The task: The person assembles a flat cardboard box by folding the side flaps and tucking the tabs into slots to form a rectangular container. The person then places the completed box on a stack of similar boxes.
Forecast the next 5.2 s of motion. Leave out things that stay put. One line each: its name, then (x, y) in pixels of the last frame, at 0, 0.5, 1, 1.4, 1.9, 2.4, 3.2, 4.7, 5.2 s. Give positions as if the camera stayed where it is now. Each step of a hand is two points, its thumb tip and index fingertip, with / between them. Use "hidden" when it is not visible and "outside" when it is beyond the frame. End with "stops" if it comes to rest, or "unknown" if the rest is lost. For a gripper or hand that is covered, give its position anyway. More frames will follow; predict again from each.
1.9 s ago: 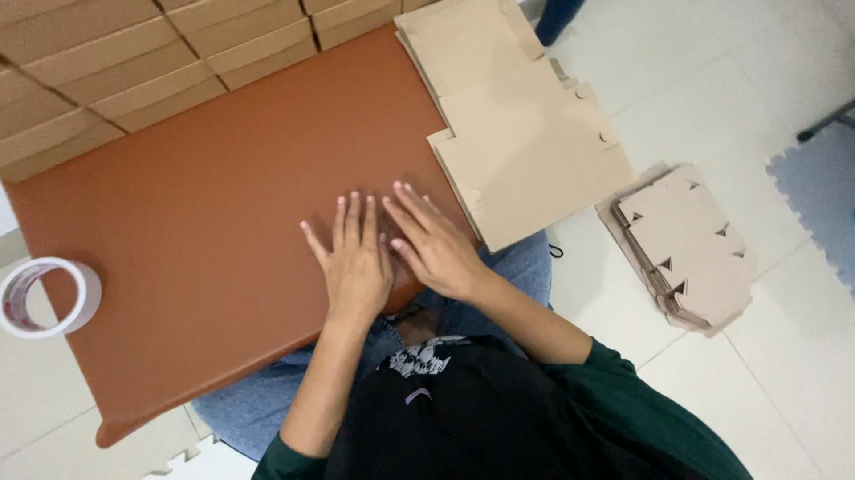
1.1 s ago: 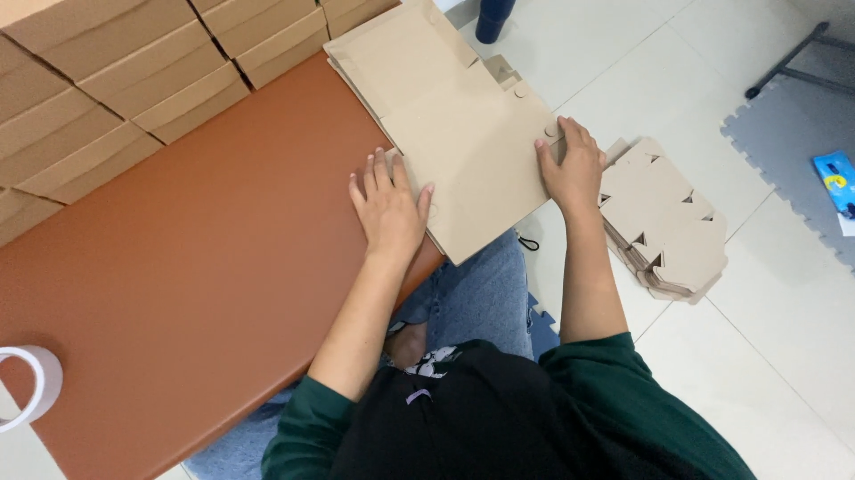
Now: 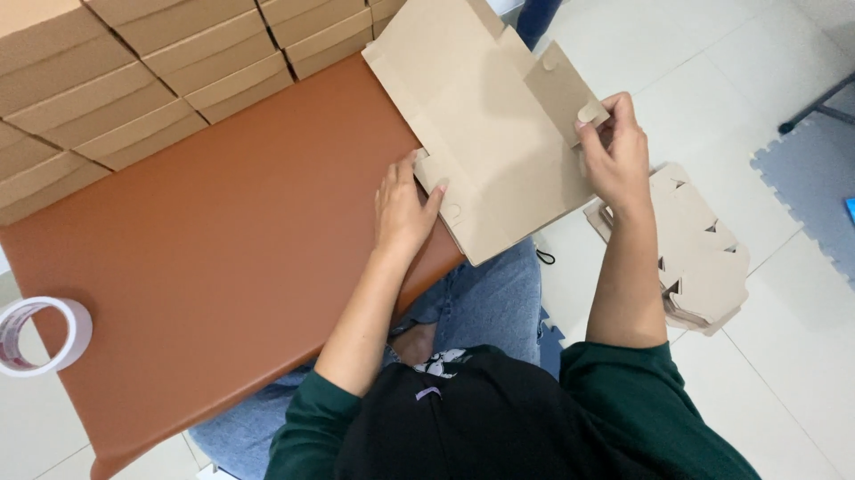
flat brown cardboard box blank: (488, 127) (503, 118) (372, 234) (240, 289) (248, 289) (240, 277) (245, 264) (262, 273) (255, 272)
left hand: (442, 184)/(416, 152) (449, 176)/(437, 127) (313, 278)/(304, 244) (205, 357)/(193, 335) (283, 418)/(266, 354) (255, 377)/(261, 370) (237, 352)/(231, 339) (264, 385)/(249, 349) (213, 341)/(204, 367)
right hand: (582, 123)/(598, 123) (608, 89)/(623, 91) (471, 215)/(482, 203) (345, 271)/(352, 242) (388, 348)/(349, 295) (382, 292)/(371, 286) (335, 313)/(326, 263) (384, 323)/(355, 271) (359, 249)/(361, 240)

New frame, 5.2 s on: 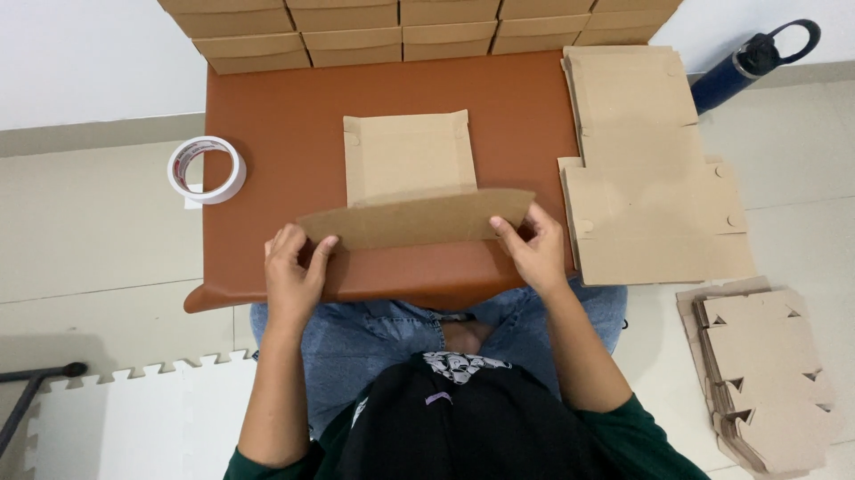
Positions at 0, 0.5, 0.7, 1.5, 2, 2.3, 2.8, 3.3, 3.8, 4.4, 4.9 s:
flat brown cardboard box blank: (412, 193) (404, 188) (400, 188) (404, 189) (417, 181) (421, 195) (427, 198) (425, 189) (427, 194) (392, 199) (390, 201)
left hand: (332, 239)/(316, 257) (338, 225)/(309, 194) (339, 224)/(322, 202) (341, 233)/(328, 207) (353, 217)/(359, 211) (429, 215)/(377, 179) (435, 221)/(389, 173) (345, 205)/(327, 152) (353, 232)/(351, 207) (347, 233)/(345, 192) (344, 234)/(365, 218)
right hand: (490, 218)/(496, 212) (478, 206)/(490, 159) (441, 212)/(450, 170) (419, 221)/(420, 177) (455, 235)/(467, 192) (427, 271)/(438, 244) (480, 227)/(503, 193) (528, 196)/(549, 158) (520, 201)/(554, 156) (409, 258)/(387, 221) (399, 183)/(400, 141)

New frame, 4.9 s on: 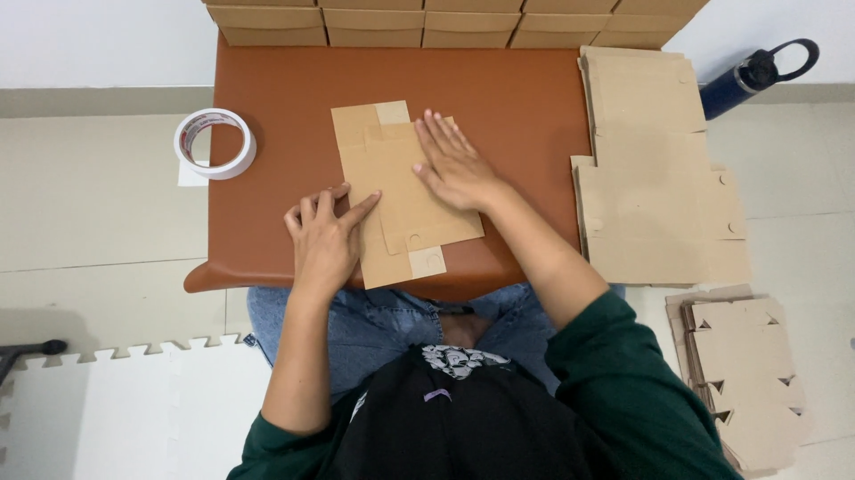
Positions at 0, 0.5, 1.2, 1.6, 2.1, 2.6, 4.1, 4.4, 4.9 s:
flat brown cardboard box blank: (405, 187) (397, 189) (408, 181) (428, 181) (447, 186) (437, 187) (431, 177) (436, 163) (434, 144)
left hand: (357, 216)/(379, 202) (357, 217)/(369, 198) (377, 225)/(369, 194) (380, 227)/(372, 194) (382, 226)/(373, 195) (385, 227)/(376, 196) (431, 285)/(430, 257) (441, 246)/(459, 233) (437, 217)/(444, 190)
right hand: (415, 169)/(417, 126) (397, 199)/(405, 150) (397, 242)/(391, 211) (491, 195)/(507, 153) (548, 218)/(550, 170) (506, 187)/(515, 158) (511, 115)/(502, 121) (493, 96)/(462, 77) (505, 203)/(498, 192)

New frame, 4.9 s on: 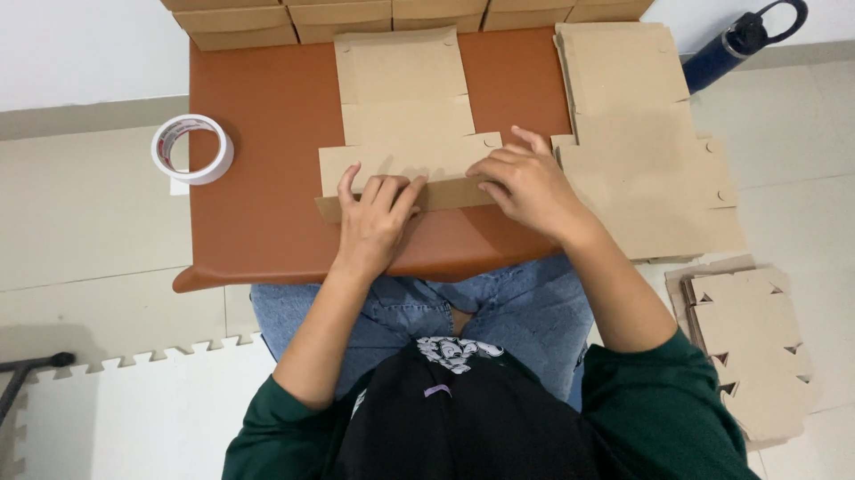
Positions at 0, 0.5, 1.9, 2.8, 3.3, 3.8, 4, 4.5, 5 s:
flat brown cardboard box blank: (407, 133) (415, 157) (406, 152) (402, 147) stops
left hand: (417, 207)/(420, 179) (444, 272)/(439, 241) (444, 229)/(440, 179) (449, 226)/(436, 193) (447, 226)/(436, 192) (447, 234)/(439, 198) (458, 265)/(442, 207) (444, 235)/(443, 209) (444, 232)/(440, 201)
right hand: (483, 188)/(476, 177) (519, 242)/(511, 223) (463, 218)/(504, 173) (447, 161)/(474, 116) (443, 149)/(446, 120) (435, 147)/(440, 112) (430, 168)/(436, 128) (445, 107)/(465, 76) (454, 89)/(453, 54)

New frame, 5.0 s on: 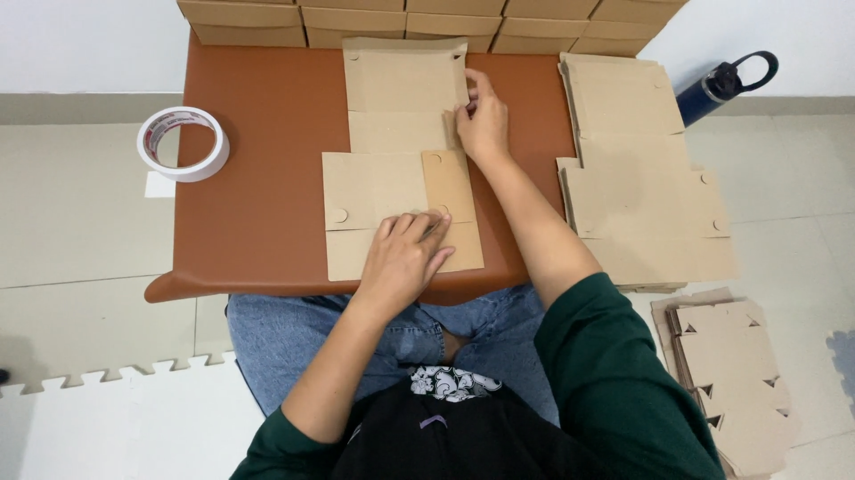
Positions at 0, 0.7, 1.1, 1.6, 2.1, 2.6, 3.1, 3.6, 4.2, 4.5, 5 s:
flat brown cardboard box blank: (403, 160) (404, 185) (404, 184) (402, 183) (419, 176) (419, 178) (427, 177) (428, 176) (438, 170) stops
left hand: (451, 249)/(449, 216) (454, 287)/(455, 254) (454, 287)/(455, 253) (460, 322)/(455, 251) (473, 285)/(472, 240) (384, 324)/(338, 284) (436, 319)/(427, 269) (417, 266)/(370, 217) (415, 268)/(428, 224) (418, 263)/(423, 218) (404, 203)/(402, 158)
right hand: (462, 108)/(463, 74) (459, 119)/(463, 72) (425, 97)/(442, 66) (428, 132)/(447, 104) (484, 216)/(480, 169) (449, 318)/(448, 257) (447, 319)/(461, 242) (440, 318)/(435, 262) (439, 316)/(446, 247) (413, 300)/(429, 238) (416, 300)/(430, 241)

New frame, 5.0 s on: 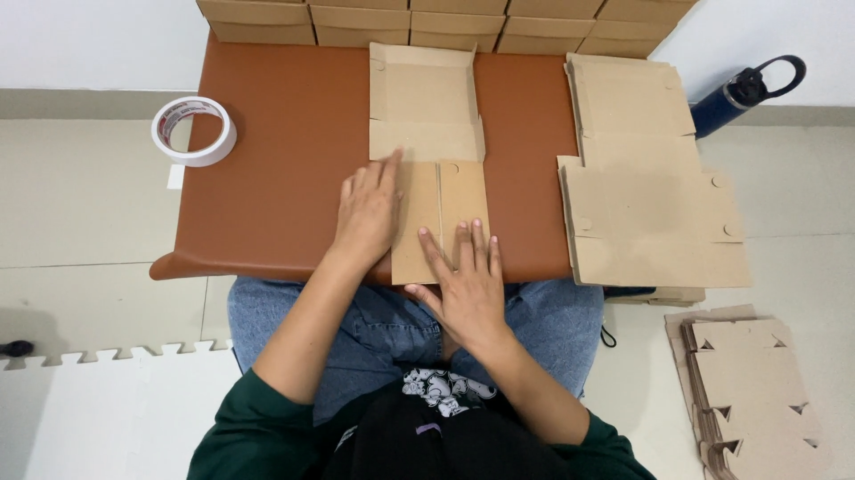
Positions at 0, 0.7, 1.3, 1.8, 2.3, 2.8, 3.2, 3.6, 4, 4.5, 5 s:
flat brown cardboard box blank: (432, 163) (432, 162) (432, 170) (438, 173) (437, 174) (439, 174) (434, 169) (430, 168) (426, 178) stops
left hand: (399, 194)/(398, 150) (424, 186)/(405, 142) (397, 161)/(343, 103) (410, 156)/(398, 125) (403, 112)/(399, 87) (406, 110)/(399, 67) (388, 87)/(384, 50) (441, 312)/(436, 276) (357, 262)/(345, 264) (515, 299)/(507, 259) (486, 267)/(477, 267)
right hand: (405, 289)/(421, 231) (403, 290)/(420, 232) (427, 286)/(424, 242) (429, 293)/(425, 248) (431, 292)/(428, 248) (445, 298)/(427, 246) (443, 308)/(445, 240) (480, 279)/(486, 231) (510, 268)/(518, 238) (497, 209)/(484, 217) (529, 216)/(515, 214)

